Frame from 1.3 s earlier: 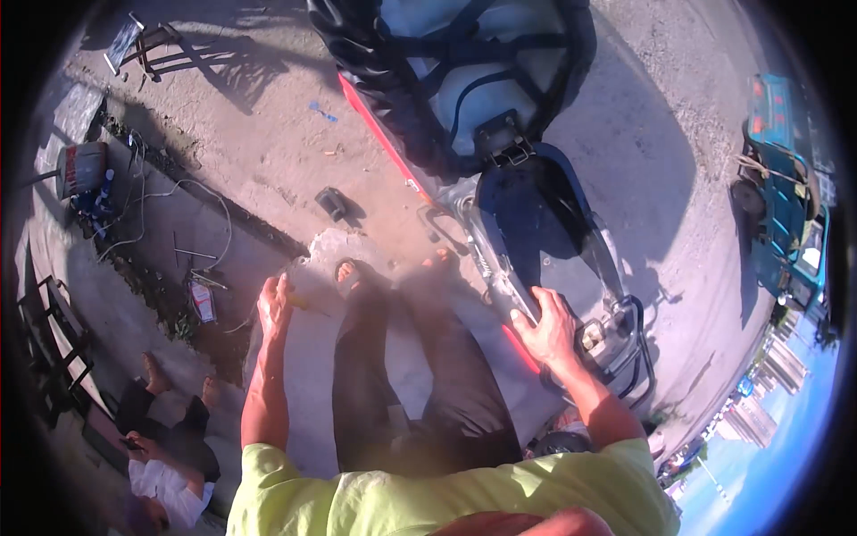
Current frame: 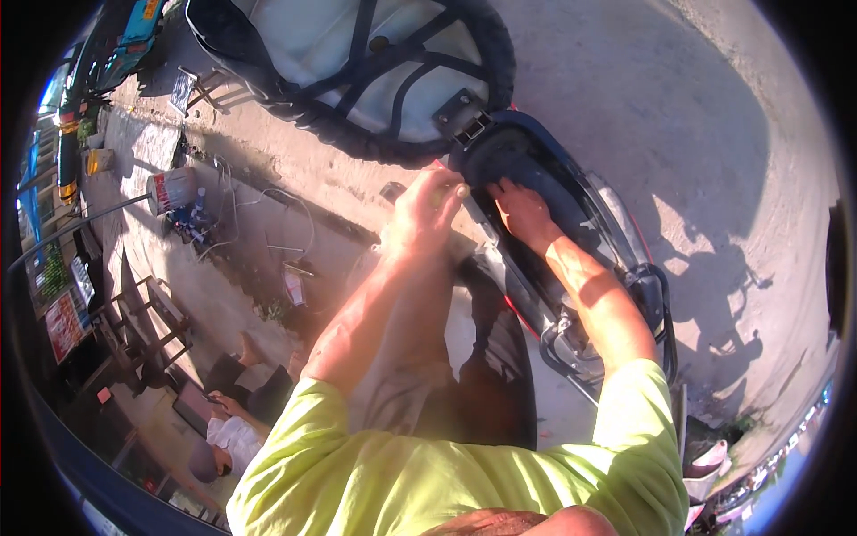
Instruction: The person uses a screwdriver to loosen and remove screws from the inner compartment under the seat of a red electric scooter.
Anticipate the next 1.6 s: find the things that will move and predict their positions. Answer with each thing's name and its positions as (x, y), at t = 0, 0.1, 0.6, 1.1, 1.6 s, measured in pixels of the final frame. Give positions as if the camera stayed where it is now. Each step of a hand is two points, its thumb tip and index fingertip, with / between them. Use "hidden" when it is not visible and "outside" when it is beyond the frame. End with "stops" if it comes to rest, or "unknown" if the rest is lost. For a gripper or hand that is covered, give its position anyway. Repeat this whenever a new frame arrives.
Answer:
yellow-handled screwdriver: (462, 193) (462, 192) (462, 189) (463, 197) (446, 211)
left hand: (457, 188)/(455, 179) (457, 185)/(455, 177) (452, 178)/(449, 170) (446, 191)/(449, 189) (422, 204)/(429, 199)
right hand: (502, 202)/(490, 187) (501, 199)/(492, 186) (501, 190)/(494, 178) (528, 213)/(523, 214) (497, 188)/(490, 178)

